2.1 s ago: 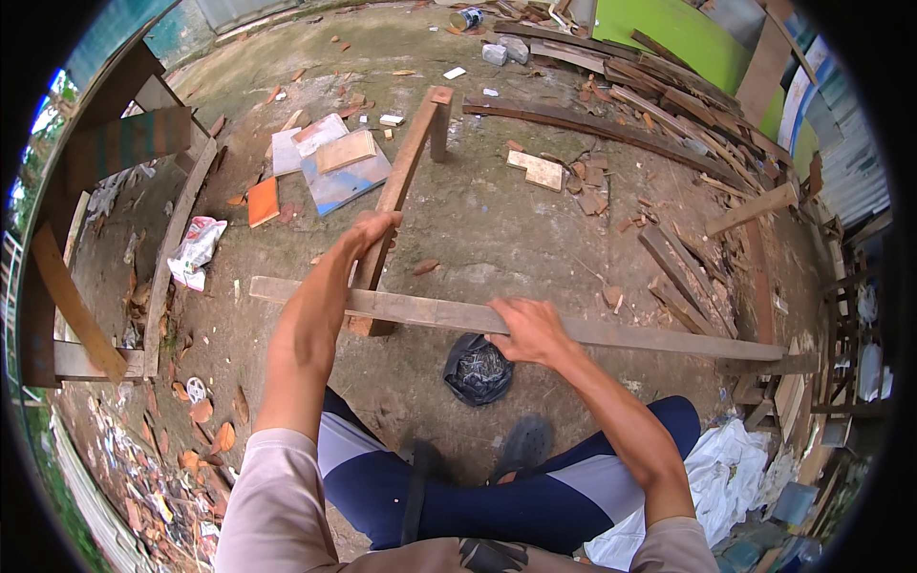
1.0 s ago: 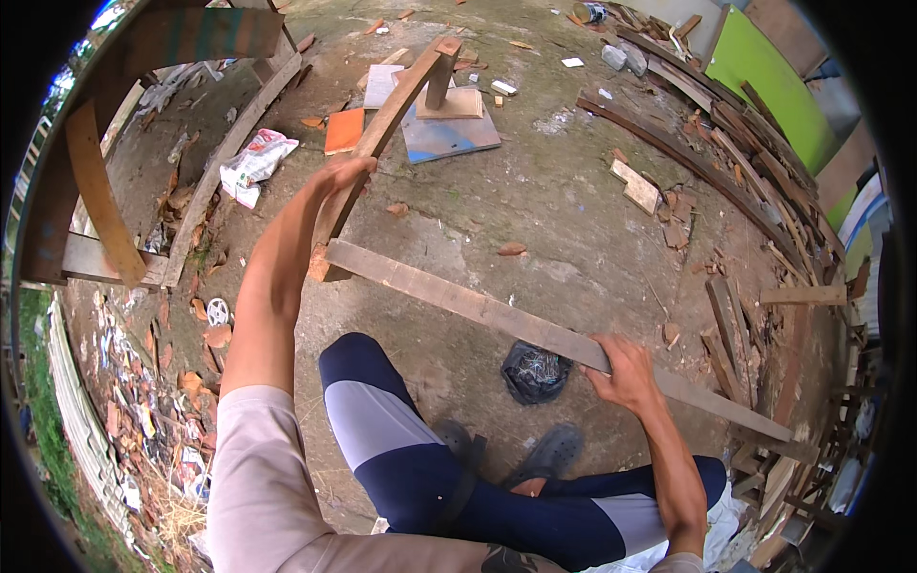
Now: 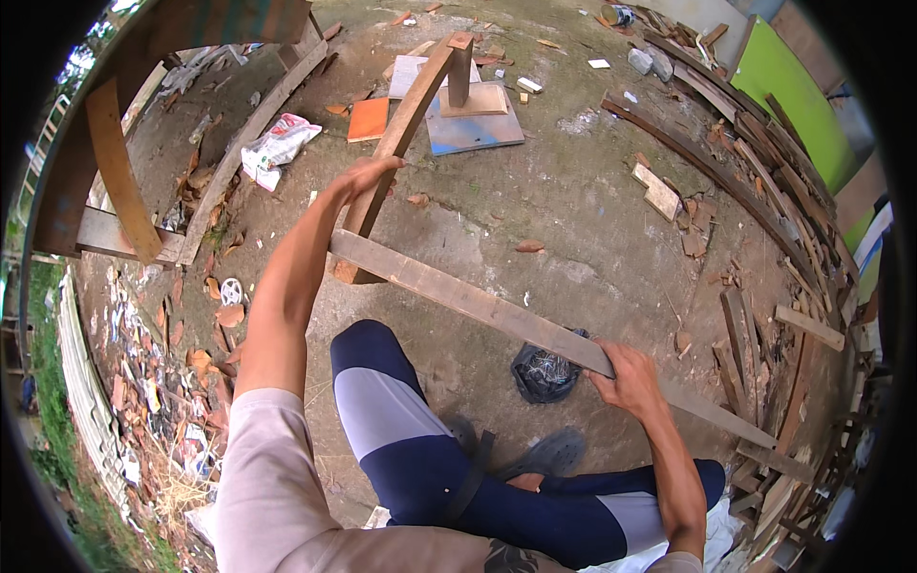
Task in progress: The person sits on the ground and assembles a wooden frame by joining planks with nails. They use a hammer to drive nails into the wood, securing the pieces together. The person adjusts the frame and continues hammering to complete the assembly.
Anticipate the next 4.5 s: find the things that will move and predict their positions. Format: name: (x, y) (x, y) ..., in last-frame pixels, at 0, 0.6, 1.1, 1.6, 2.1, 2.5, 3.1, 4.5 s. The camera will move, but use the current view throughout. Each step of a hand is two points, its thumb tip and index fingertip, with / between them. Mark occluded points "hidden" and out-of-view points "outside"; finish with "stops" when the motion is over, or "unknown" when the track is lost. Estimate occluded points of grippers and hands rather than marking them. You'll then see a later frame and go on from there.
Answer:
long grey wooden plank: (547, 335) (533, 330) (541, 332) (543, 294) (539, 306) (539, 314) (513, 307) (532, 330)
left hand: (405, 163)/(394, 172) (327, 223)/(343, 232) (349, 230)/(363, 239) (330, 234)/(359, 226) (298, 257)/(339, 230) (294, 257)/(338, 231) stops
right hand: (590, 375)/(598, 344) (579, 369)/(585, 340) (586, 383)/(581, 339) (600, 353)/(589, 311) (586, 358)/(578, 324) (585, 361)/(576, 325) (566, 362)/(552, 317) (552, 365)/(543, 320)

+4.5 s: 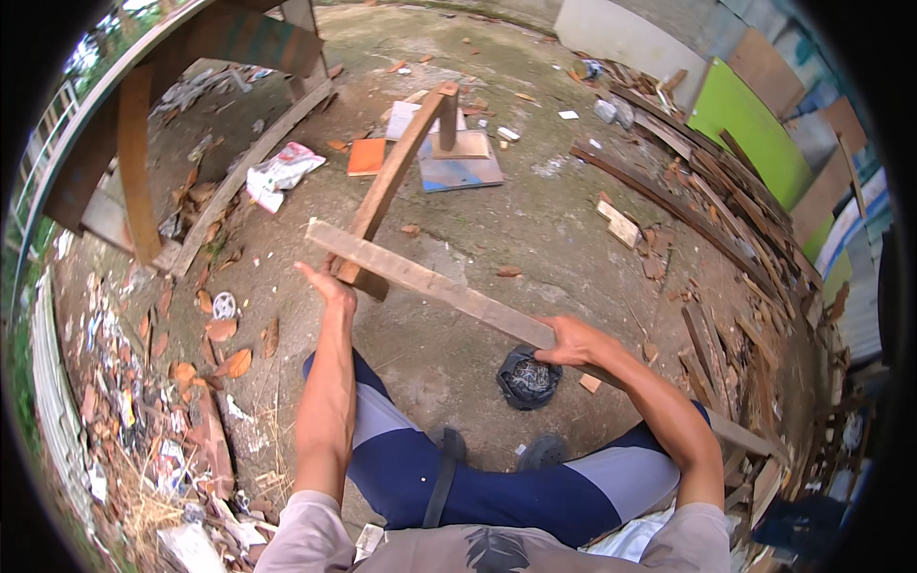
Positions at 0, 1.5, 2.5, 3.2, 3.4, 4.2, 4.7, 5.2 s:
long grey wooden plank: (519, 325) (531, 327) (517, 334) (520, 331) (526, 334) stops
left hand: (294, 261)/(335, 247) (318, 243)/(347, 251) (317, 238)/(341, 248) (329, 236)/(345, 247) (328, 236)/(342, 246) (340, 233)/(334, 265) (327, 242)/(328, 264) (364, 277)/(326, 264)
right hand: (538, 352)/(527, 318) (565, 359)/(555, 330) (552, 368)/(538, 336) (556, 369)/(543, 336) (557, 370)/(544, 336) (555, 372)/(541, 342) (562, 368)/(544, 333) (567, 366)/(549, 333)

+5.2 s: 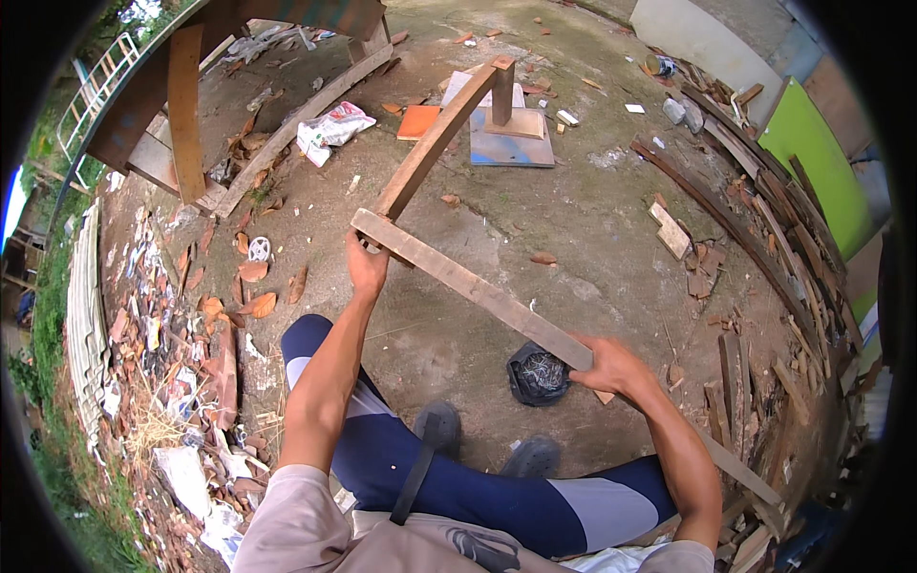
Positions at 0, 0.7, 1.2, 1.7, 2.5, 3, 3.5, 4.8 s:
long grey wooden plank: (545, 334) (563, 332) (566, 327) (573, 322) (557, 331) (569, 327) (571, 324) (539, 319)
brown wooden frame with two legs: (431, 145) (450, 147) (444, 143) (442, 152) (454, 151) stops
left hand: (393, 243)/(359, 225) (409, 249)/(385, 233) (404, 244)/(376, 227) (408, 246)/(379, 228) (418, 253)/(386, 236) (422, 255)/(396, 239) (420, 255)/(393, 237) (405, 223)/(404, 250)
right hand: (575, 376)/(566, 336) (592, 388)/(586, 349) (586, 377)/(583, 346) (593, 376)/(587, 340) (587, 382)/(581, 342) (590, 384)/(591, 348) (585, 374)/(590, 340) (412, 235)/(436, 255)

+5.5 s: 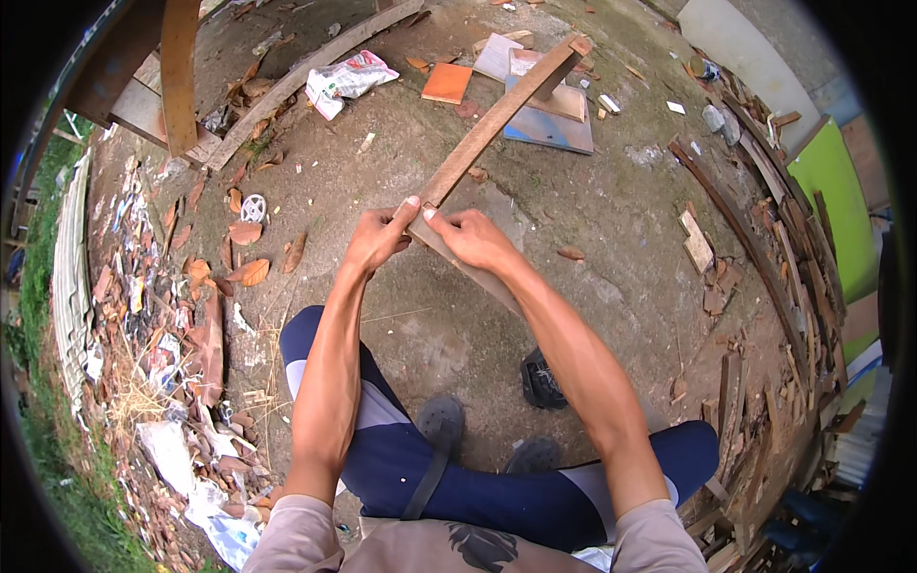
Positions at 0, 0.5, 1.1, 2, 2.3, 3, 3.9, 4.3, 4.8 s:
long grey wooden plank: (516, 307) (511, 304) (567, 345) (586, 335) stops
brown wooden frame with two legs: (490, 122) (494, 120) (491, 114) (504, 109) stops
small metal nail: hidden hidden hidden hidden hidden hidden (559, 218) (534, 198) (490, 194)
left hand: (417, 198)/(410, 220) (417, 196)/(405, 219) (454, 182)/(420, 170) (630, 489)/(632, 484) (568, 461)/(571, 453) (591, 456)/(587, 444) (487, 172)/(478, 171) (534, 199)/(517, 204) (481, 190)/(462, 216)
right hand: (426, 215)/(447, 245) (429, 217)/(442, 234) (607, 294)/(610, 290) (644, 489)/(642, 485) (616, 456)/(620, 452) (600, 435)/(604, 427) (569, 224)/(563, 221) (541, 201)/(533, 206) (518, 192)/(522, 175)

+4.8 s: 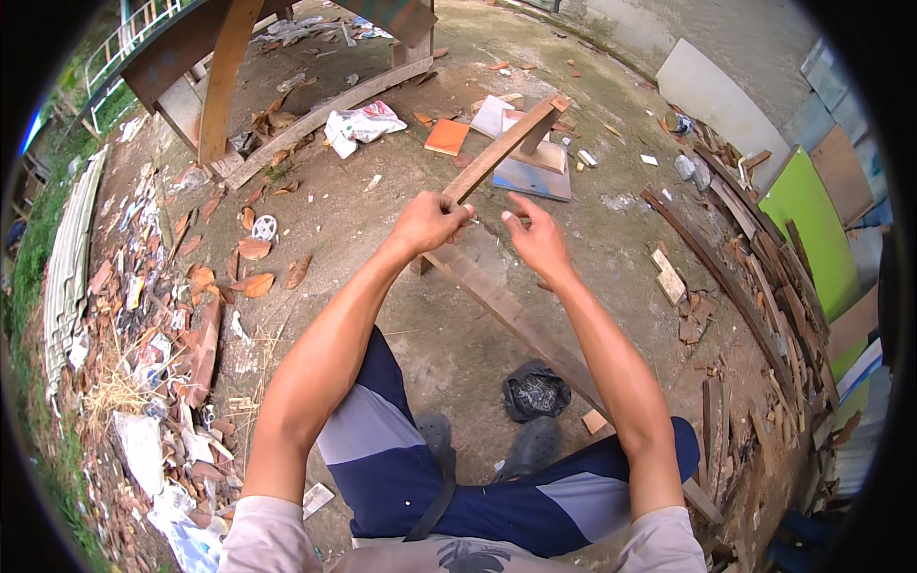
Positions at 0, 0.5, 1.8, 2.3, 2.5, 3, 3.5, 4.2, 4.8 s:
long grey wooden plank: (552, 352) (552, 352) (519, 350) (528, 337) (527, 337) (527, 340) (529, 352) stops
small metal nail: (480, 216) (446, 214) hidden hidden hidden hidden hidden hidden (452, 237)
left hand: (473, 210)/(456, 232) (419, 191)/(403, 209) (424, 214)/(407, 228) (430, 210)/(409, 230) (430, 211)/(410, 231) (428, 212)/(409, 233) stops
right hand: (502, 215)/(507, 203) (450, 216)/(444, 214) (439, 260)/(432, 261) (445, 258)/(439, 263) (444, 259)/(438, 263) (444, 260)/(436, 259) (457, 241)/(456, 239) (438, 263)/(433, 262) (454, 231)/(461, 227)

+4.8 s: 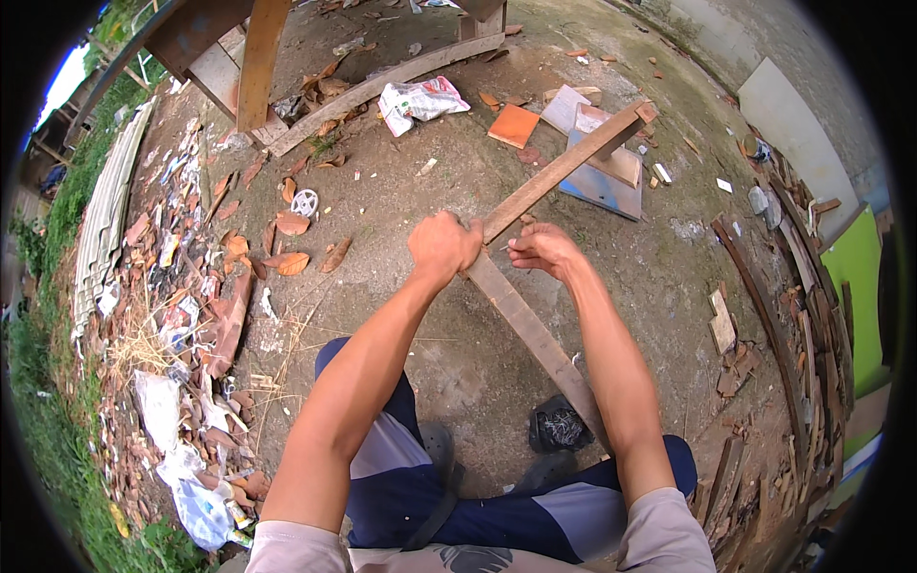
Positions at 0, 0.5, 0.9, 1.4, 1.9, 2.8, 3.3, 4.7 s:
long grey wooden plank: (562, 370) (556, 362) (555, 360) (548, 371) (537, 366) (554, 381) (546, 365) (558, 364)
small metal nail: (506, 248) (499, 253) (492, 257) (485, 263) (490, 257) (499, 248) hidden hidden
right hand: (509, 241)/(518, 238) (488, 273)/(484, 269) (488, 265)/(492, 261) (489, 256)/(495, 254) (471, 269)/(471, 264) (502, 240)/(509, 240) (475, 270)/(473, 269) (490, 262)/(489, 260)

